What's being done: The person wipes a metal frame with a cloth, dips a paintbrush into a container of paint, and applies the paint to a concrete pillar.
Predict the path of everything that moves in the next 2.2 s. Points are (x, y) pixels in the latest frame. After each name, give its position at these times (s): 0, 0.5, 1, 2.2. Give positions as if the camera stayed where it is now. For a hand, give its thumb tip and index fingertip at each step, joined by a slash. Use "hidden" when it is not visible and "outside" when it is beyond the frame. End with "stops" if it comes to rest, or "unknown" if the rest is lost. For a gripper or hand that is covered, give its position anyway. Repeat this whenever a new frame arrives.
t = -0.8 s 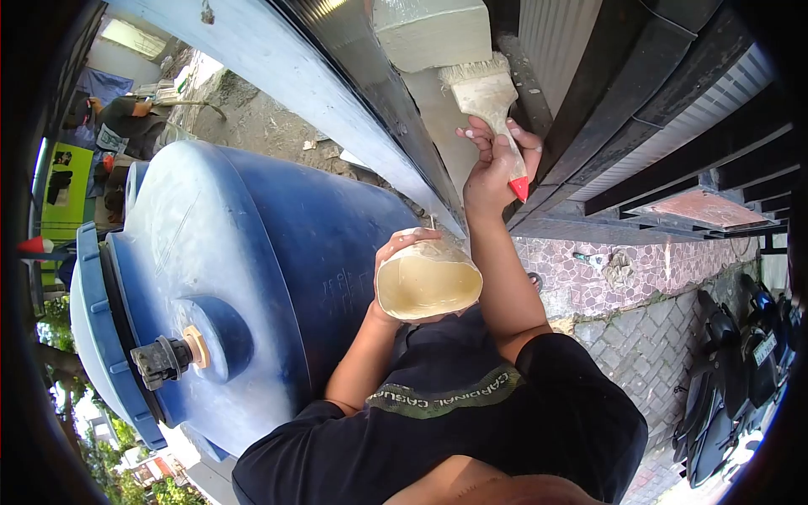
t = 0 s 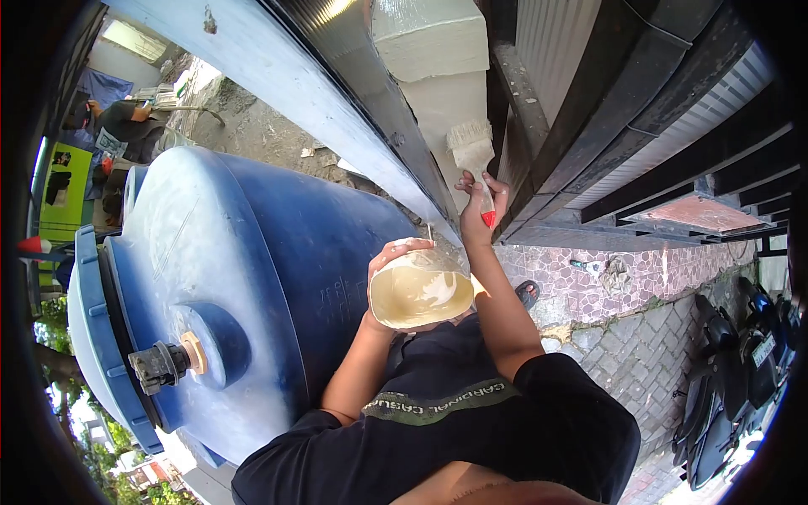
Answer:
paintbrush with red-tipped handle: (475, 162) (477, 162) (479, 215) (483, 198)
cut plastic paint container: (420, 290) (430, 287) (439, 300) (455, 336)
left hand: (448, 321)/(404, 249) (453, 312)/(420, 250) (412, 282)/(428, 267) (444, 336)/(444, 320)
right hand: (476, 182)/(484, 179) (479, 184)/(487, 179) (480, 231)/(488, 225) (482, 207)/(487, 203)

